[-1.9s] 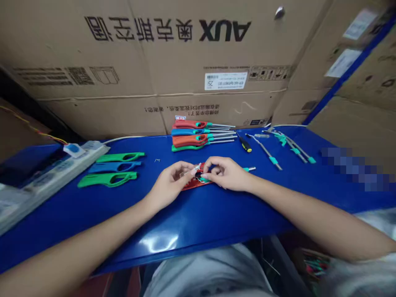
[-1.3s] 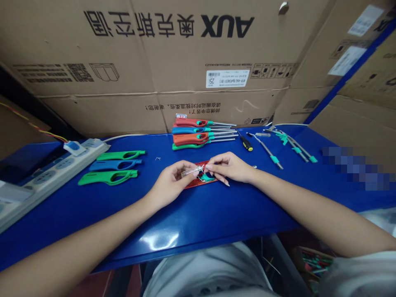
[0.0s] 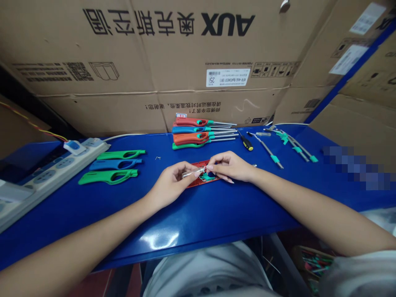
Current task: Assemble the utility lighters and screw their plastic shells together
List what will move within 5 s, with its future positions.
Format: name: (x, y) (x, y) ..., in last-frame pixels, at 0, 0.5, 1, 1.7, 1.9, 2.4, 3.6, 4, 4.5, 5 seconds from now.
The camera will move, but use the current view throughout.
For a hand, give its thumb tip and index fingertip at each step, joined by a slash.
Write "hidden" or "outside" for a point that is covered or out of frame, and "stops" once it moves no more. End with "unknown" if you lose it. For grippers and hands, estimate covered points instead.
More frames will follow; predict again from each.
clear lighter fuel tank: (192, 172) (192, 173) (192, 174) (192, 174) (193, 174) (193, 173) (189, 178) (190, 182) stops
left hand: (204, 174)/(200, 174) (204, 174)/(199, 175) (203, 174)/(199, 175) (204, 175)/(200, 176) (203, 176)/(200, 176) (204, 175)/(200, 174) (197, 179)/(198, 178) (196, 186)/(196, 184) stops
right hand: (206, 168)/(209, 173) (205, 167)/(208, 173) (204, 168)/(207, 172) (204, 170)/(207, 173) (204, 170)/(206, 173) (203, 165)/(207, 170) (209, 152)/(207, 156) (210, 151)/(207, 154) (208, 154)/(207, 159) (204, 169)/(201, 175)

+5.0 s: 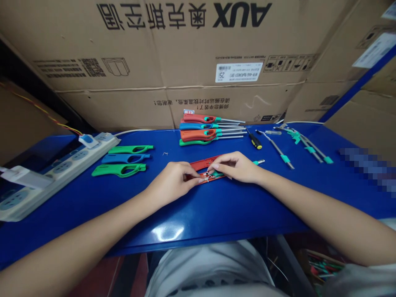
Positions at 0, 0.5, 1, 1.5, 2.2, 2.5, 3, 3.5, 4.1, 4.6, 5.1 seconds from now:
left hand: (204, 181)/(204, 181) (201, 183)/(201, 184) (199, 190)/(198, 186) (196, 184)/(202, 181) (194, 182)/(197, 182) (195, 182)/(199, 182) (202, 181)/(204, 181) stops
right hand: (211, 166)/(208, 171) (212, 177)/(207, 179) (214, 176)/(209, 178) (213, 173)/(209, 176) (211, 175)/(211, 182) (212, 178)/(210, 183) (217, 178)/(206, 177) (218, 178)/(208, 179) (218, 177)/(212, 175) (221, 176)/(214, 171) (223, 179)/(215, 173)

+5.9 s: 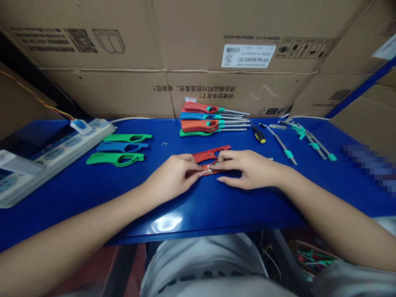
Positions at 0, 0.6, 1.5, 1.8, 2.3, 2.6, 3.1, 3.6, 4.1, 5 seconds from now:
red utility lighter body with metal nozzle: (210, 171) (216, 169) (217, 168) (217, 168) (217, 168) (217, 168) (217, 167) (214, 168) stops
red plastic shell half: (207, 155) (207, 155) (207, 155) (207, 155) (207, 155) (207, 155) (211, 153) (211, 152) (211, 162) (211, 166)
left hand: (202, 174)/(207, 174) (207, 177)/(217, 171) (203, 177)/(222, 172) (204, 177)/(223, 173) (204, 177)/(222, 172) (201, 178)/(222, 171) (200, 175)/(220, 171) (200, 161)/(206, 144) (204, 171)/(205, 158) (203, 174)/(202, 168)
right hand: (222, 179)/(211, 171) (234, 169)/(227, 170) (231, 168)/(225, 170) (230, 168)/(225, 175) (233, 167)/(222, 168) (232, 167)/(225, 167) (229, 156)/(226, 156) (225, 145)/(225, 147) (220, 168)/(216, 156) (218, 173)/(214, 161)

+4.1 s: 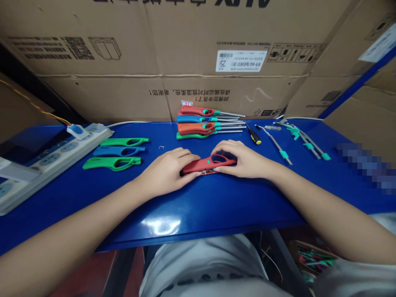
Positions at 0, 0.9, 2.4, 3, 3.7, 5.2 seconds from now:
red utility lighter body with metal nozzle: (210, 171) (210, 171) (209, 162) (208, 159) (206, 166) (202, 155)
red plastic shell half: (207, 164) (207, 169) (207, 159) (205, 157) (204, 164) (200, 154)
left hand: (201, 174)/(202, 161) (199, 176)/(199, 170) (201, 168)/(197, 163) (198, 167)/(201, 151) (201, 173)/(199, 168) (198, 160)/(197, 160)
right hand: (217, 170)/(213, 158) (215, 175)/(210, 163) (217, 162)/(215, 159) (223, 155)/(225, 160) (216, 166)/(211, 164) (229, 147)/(227, 146)

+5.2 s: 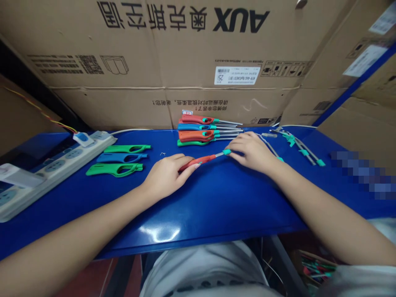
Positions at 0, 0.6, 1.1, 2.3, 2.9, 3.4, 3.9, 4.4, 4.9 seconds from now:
red utility lighter body with metal nozzle: (202, 161) (204, 167) (203, 172) (216, 174) (213, 179) (216, 177) stops
red plastic shell half: (200, 160) (202, 166) (201, 170) (213, 174) (211, 179) (214, 178) stops
black and yellow screwdriver: (252, 143) (252, 143) (252, 143) (250, 117) (183, 146) (212, 135) (217, 144) (230, 141) (235, 142)
left hand: (198, 166)/(197, 166) (202, 171)/(202, 170) (203, 176)/(200, 178) (199, 181)/(204, 173) (202, 188)/(210, 180) (194, 161)/(199, 157) (182, 152)/(188, 153) (191, 153)/(191, 158) (202, 178)/(204, 179)
right hand: (227, 153)/(226, 153) (220, 166)/(215, 164) (217, 172)/(215, 171) (248, 115)/(244, 116) (176, 148)/(176, 147) (210, 131)/(207, 132) (218, 138)/(213, 143) (234, 129)/(229, 140) (234, 125)/(230, 139)

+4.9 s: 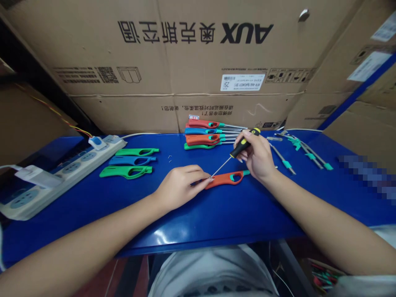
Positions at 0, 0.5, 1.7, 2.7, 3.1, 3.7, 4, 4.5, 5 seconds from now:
black and yellow screwdriver: (243, 145) (244, 145) (249, 146) (221, 141) (225, 146) (222, 152) (212, 151) (215, 150) (215, 153)
left hand: (211, 181)/(213, 182) (210, 181)/(213, 180) (219, 187)/(219, 190) (211, 189)/(214, 175) (213, 192)/(216, 177) (214, 192)/(217, 178) (214, 191)/(217, 180) (218, 191)/(213, 185) (217, 191)/(213, 186)
right hand: (243, 130)/(238, 143) (245, 131)/(239, 143) (234, 148)/(244, 131) (211, 149)/(215, 122) (214, 152)/(219, 129) (211, 159)/(215, 135) (207, 163)/(202, 136) (208, 155)/(204, 140) (217, 146)/(198, 136)

